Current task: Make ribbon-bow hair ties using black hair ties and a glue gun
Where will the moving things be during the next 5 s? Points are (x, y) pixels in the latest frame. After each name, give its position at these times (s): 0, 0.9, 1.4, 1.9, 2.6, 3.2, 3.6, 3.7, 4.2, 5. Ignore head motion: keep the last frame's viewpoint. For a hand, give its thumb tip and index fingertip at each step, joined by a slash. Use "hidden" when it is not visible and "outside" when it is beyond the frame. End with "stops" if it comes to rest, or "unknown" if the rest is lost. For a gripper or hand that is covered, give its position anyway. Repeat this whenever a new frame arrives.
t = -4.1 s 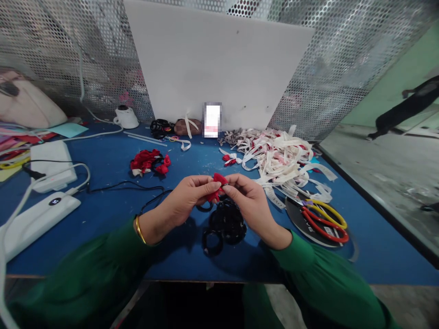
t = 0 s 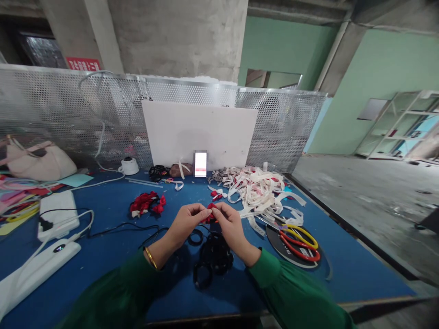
left hand: (213, 209)/(206, 220) (212, 208)/(206, 220) (213, 210)/(209, 218) (213, 210)/(209, 218) (214, 211)/(211, 221) (212, 211)/(209, 215) (213, 214)/(211, 213) (213, 214)/(211, 213) (213, 213)/(211, 211) (216, 213)/(211, 221)

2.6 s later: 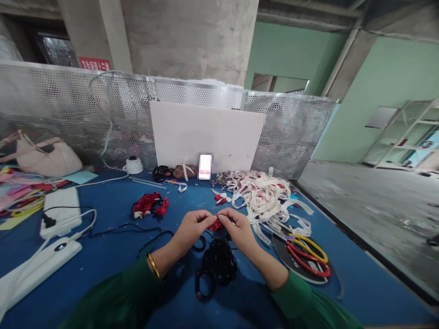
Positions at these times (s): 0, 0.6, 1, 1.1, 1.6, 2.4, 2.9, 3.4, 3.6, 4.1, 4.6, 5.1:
left hand: (219, 217)/(216, 227) (217, 216)/(214, 220) (218, 219)/(216, 218) (218, 219)/(216, 218) (218, 219)/(216, 217) (222, 219)/(216, 227) (220, 212)/(218, 229) (220, 215)/(209, 225) (213, 205)/(215, 224) (221, 218)/(217, 226) (212, 204)/(216, 224) (221, 218)/(214, 227)

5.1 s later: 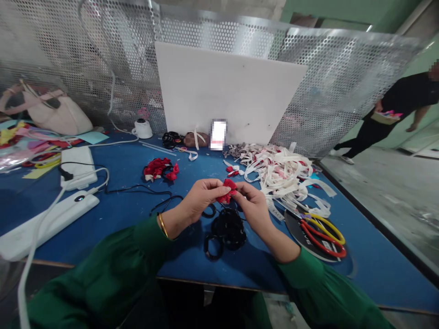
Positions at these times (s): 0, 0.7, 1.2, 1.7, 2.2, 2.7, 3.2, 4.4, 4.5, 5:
red ribbon-bow hair tie: (228, 191) (228, 190) (228, 190) (219, 176) (166, 160) (165, 166) (160, 165) stops
black hair tie: (209, 210) (209, 210) (209, 210) (209, 210) (209, 210) (209, 210) (210, 212) (217, 179) (216, 178) (212, 168)
blue glue gun: hidden hidden hidden (230, 194) (230, 194) (230, 194) (230, 194) (250, 175) (251, 176) (250, 192)
left hand: (235, 189)/(226, 196) (234, 187)/(227, 196) (231, 181)/(229, 195) (223, 173)/(220, 180) (164, 160)/(165, 159) (162, 169)/(161, 166) (212, 203)/(212, 206) (215, 176)/(216, 176) (217, 175)/(217, 177) (221, 180)/(219, 169)
right hand: (230, 190)/(227, 190) (231, 190)/(229, 190) (232, 189)/(229, 190) (233, 189)/(233, 181) (243, 180)/(244, 174) (250, 176)/(252, 172) (246, 180)/(246, 178) (244, 180)/(240, 179) (243, 183)/(239, 181) (236, 199)/(235, 195)

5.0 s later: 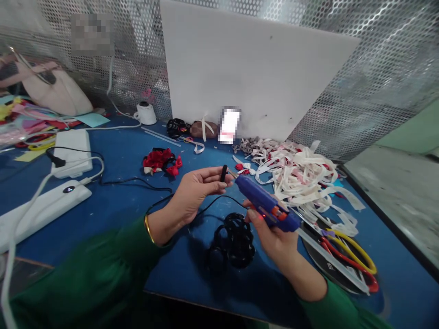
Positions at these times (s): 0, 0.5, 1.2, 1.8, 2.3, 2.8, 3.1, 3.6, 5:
left hand: (231, 184)/(230, 170) (230, 183)/(228, 167) (231, 184)/(228, 167) (230, 185)/(228, 168) (230, 186)/(228, 169) (231, 186)/(229, 169) (231, 185)/(228, 168) (230, 183)/(227, 166) (228, 181)/(225, 162)
right hand: (248, 210)/(247, 204) (244, 211)/(247, 210) (245, 211)/(250, 211) stops

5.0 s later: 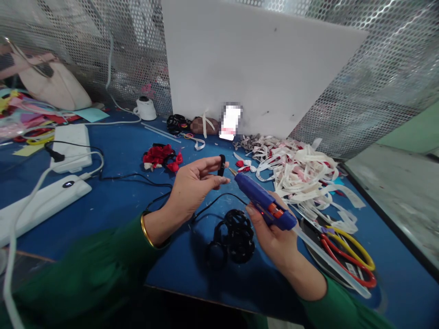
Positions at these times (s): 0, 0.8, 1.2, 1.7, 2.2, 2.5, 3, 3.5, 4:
black hair tie: (222, 165) (222, 165) (216, 165) (221, 173) (221, 174) (220, 173) (219, 170) (224, 174) (222, 173)
blue glue gun: (265, 201) (265, 190) (267, 185) (241, 193) (243, 199) stops
red ribbon bow: (242, 165) (242, 165) (242, 165) (242, 165) (239, 165) (240, 167) (243, 174) (243, 189) (235, 185)
left hand: (229, 178)/(226, 158) (231, 178)/(226, 157) (226, 175)/(220, 158) (230, 184)/(226, 168) (229, 184)/(226, 169) (227, 184)/(226, 169) (230, 181)/(225, 167) (235, 188)/(228, 169) (233, 188)/(227, 168)
right hand: (248, 207)/(252, 209) (256, 194)/(249, 207) (259, 184)/(252, 192) (246, 191)/(256, 206) (241, 163)/(241, 164) (239, 163)/(238, 163) (250, 167)/(252, 168) (240, 179)/(242, 180) (242, 174)/(236, 182)

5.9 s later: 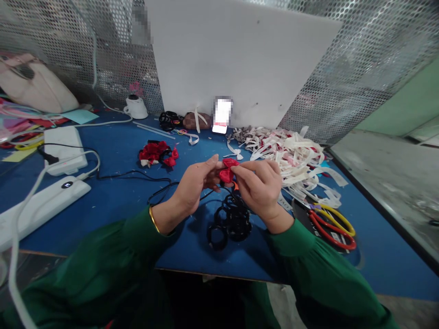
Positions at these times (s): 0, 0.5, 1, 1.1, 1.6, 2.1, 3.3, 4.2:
left hand: (222, 154)/(232, 169) (232, 174)/(236, 167) (228, 178)/(229, 164) (229, 178)/(229, 163) (228, 176)/(227, 162) (230, 172)/(226, 160) (229, 171)/(226, 160) (224, 177)/(227, 159)
right hand: (240, 170)/(231, 171) (246, 162)/(244, 160) (232, 168)/(237, 161) (232, 168)/(236, 162) (247, 155)/(236, 163) (234, 165)/(239, 161) (233, 167)/(238, 163) (227, 170)/(233, 166)

